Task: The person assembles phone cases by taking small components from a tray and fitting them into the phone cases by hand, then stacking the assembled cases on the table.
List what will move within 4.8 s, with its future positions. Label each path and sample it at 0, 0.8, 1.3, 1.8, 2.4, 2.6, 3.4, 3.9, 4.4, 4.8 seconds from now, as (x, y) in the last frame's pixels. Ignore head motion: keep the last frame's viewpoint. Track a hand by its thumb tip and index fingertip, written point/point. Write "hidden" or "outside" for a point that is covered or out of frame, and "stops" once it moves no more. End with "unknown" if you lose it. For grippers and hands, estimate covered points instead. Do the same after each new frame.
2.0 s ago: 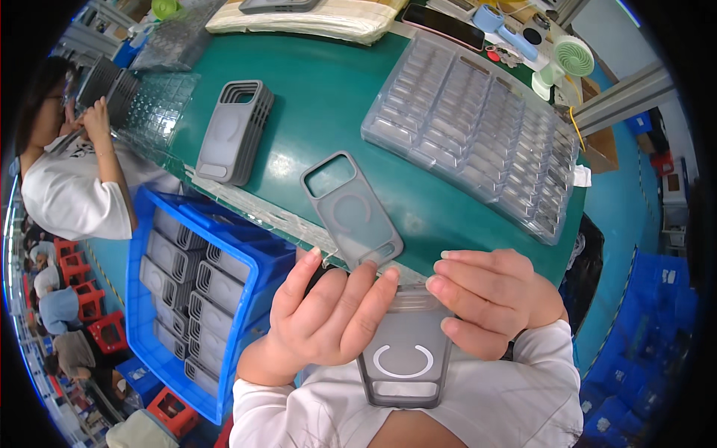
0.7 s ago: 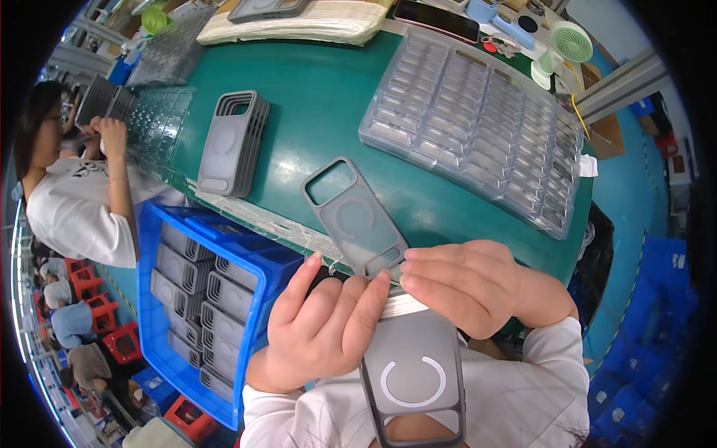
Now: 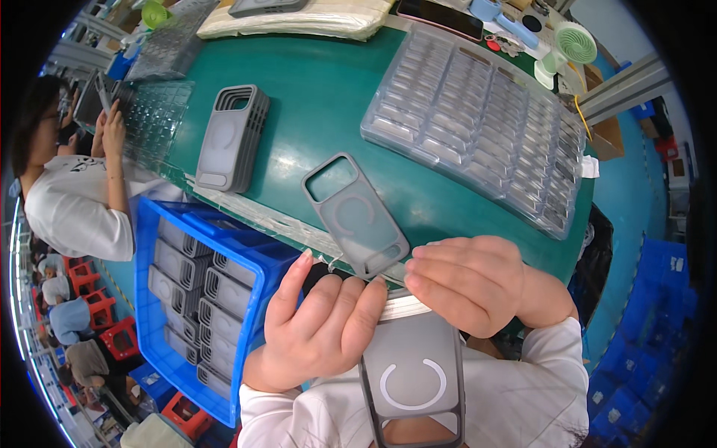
gray translucent phone case: (411, 365) (414, 366) (412, 372) (415, 378) stops
left hand: (365, 298)/(374, 275) (378, 309)/(382, 315) (377, 309)/(385, 329) (385, 358)/(381, 349) (386, 341)/(374, 358) (387, 337)/(377, 352) (388, 341)/(381, 354) (392, 337)/(385, 352) (389, 342)/(389, 353) (386, 337)/(383, 351)
right hand: (427, 288)/(418, 280) (431, 317)/(431, 332) (424, 321)/(429, 348) (431, 326)/(441, 358) (451, 328)/(458, 346) (456, 328)/(475, 338) (457, 321)/(460, 324) (458, 308)/(450, 317) (456, 317)/(455, 327) (454, 319)/(454, 330)

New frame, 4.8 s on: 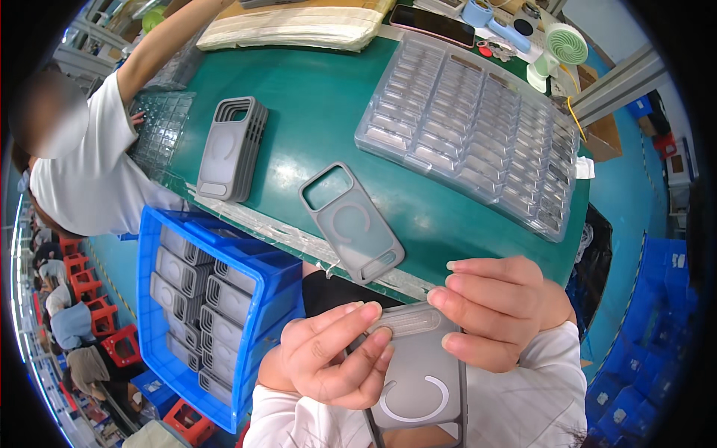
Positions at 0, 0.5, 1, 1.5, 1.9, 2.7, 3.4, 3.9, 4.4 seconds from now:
gray translucent phone case: (413, 377) (413, 377) (413, 376) (410, 374) (412, 376) (403, 375) (407, 377) (366, 172) (365, 175)
left hand: (381, 340)/(378, 353) (379, 341)/(375, 354) (368, 336)/(367, 349) (382, 333)/(368, 349) (391, 339)/(375, 358) (372, 303)/(367, 288) (377, 304)/(371, 290) (373, 265)/(359, 221) (365, 272)/(361, 226)
right hand: (446, 321)/(444, 331) (443, 318)/(441, 327) (441, 304)/(445, 309) (431, 300)/(442, 310) (422, 306)/(436, 319) (433, 299)/(423, 291) (436, 302)/(426, 292) (409, 261)/(409, 244) (399, 258)/(394, 247)

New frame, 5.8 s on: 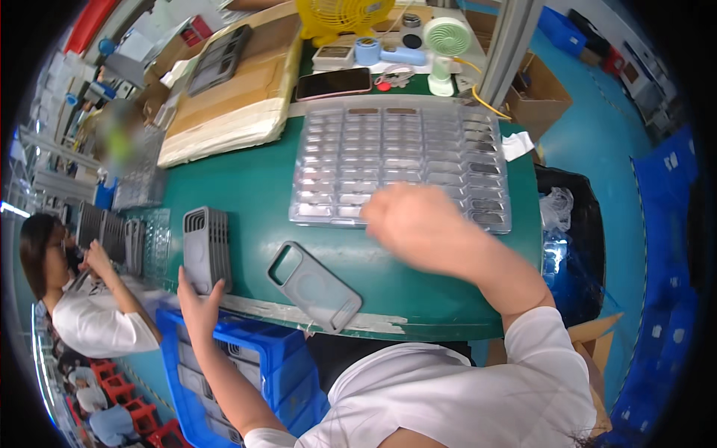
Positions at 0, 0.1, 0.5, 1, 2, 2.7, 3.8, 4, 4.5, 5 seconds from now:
gray translucent phone case: (314, 287) (314, 287) (314, 287) (314, 287) (317, 285) (318, 286) (336, 262) (337, 265) (364, 388) (361, 388)
left hand: (218, 283)/(180, 266) (216, 291)/(178, 275) (276, 316)/(259, 297) (324, 318)/(315, 305) (345, 328)/(334, 316) (349, 335)/(340, 322) (356, 328)/(298, 297) (355, 333)/(299, 301) (322, 353)/(318, 340) (321, 353)/(320, 340)
right hand: (378, 232)/(379, 221) (427, 161)/(425, 156) (481, 144)/(482, 141) (494, 139)/(479, 123) (364, 291)/(358, 283) (372, 314)/(362, 304) (352, 315)/(350, 281) (350, 321)/(350, 286) (353, 342)/(352, 345) (364, 336)/(355, 339)

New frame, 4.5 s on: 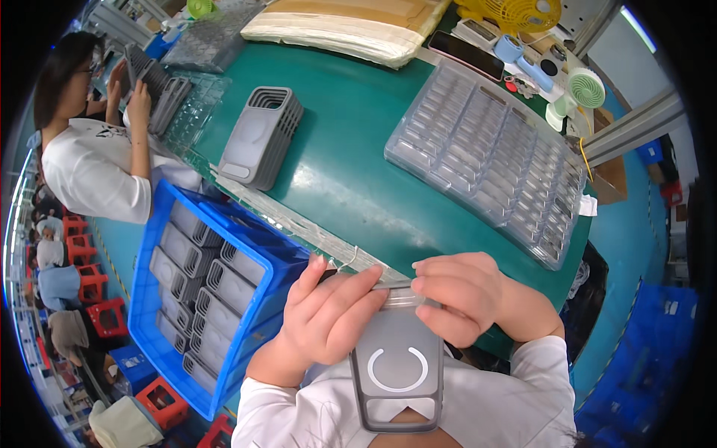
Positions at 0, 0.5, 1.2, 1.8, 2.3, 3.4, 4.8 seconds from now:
gray translucent phone case: (398, 357) (408, 354) (408, 355) (410, 356) (410, 362) (412, 362) (410, 356)
left hand: (368, 302)/(375, 286) (373, 302)/(384, 287) (377, 306)/(385, 297) (386, 308)/(394, 310) (384, 309)/(386, 329) (358, 352)/(359, 344) (383, 296)/(396, 280)
right hand: (415, 302)/(420, 307) (437, 301)/(443, 302) (436, 293)/(435, 293) (433, 292)/(429, 311) (434, 304)/(429, 321) (442, 318)/(443, 330) (456, 314)/(461, 321)

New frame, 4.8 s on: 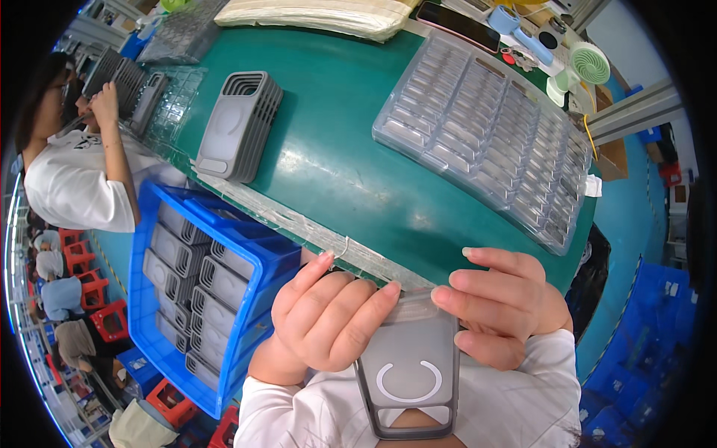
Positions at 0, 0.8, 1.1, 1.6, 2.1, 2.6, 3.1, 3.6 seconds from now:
gray translucent phone case: (408, 365) (408, 367) (409, 368) (411, 367) (400, 343) (361, 170) (227, 115) (226, 123)
left hand: (377, 298)/(390, 282) (367, 313)/(379, 309) (377, 310)/(375, 321) (382, 317)/(372, 335) (368, 288)/(362, 294) (373, 233)/(304, 153) (240, 137)/(208, 103) (252, 174)/(185, 159)
right hand: (457, 320)/(462, 331) (438, 304)/(431, 312) (452, 301)/(446, 305) (457, 309)/(464, 322) (417, 280)/(418, 286) (373, 261)/(370, 232) (358, 281)/(353, 268) (364, 276)/(360, 264)

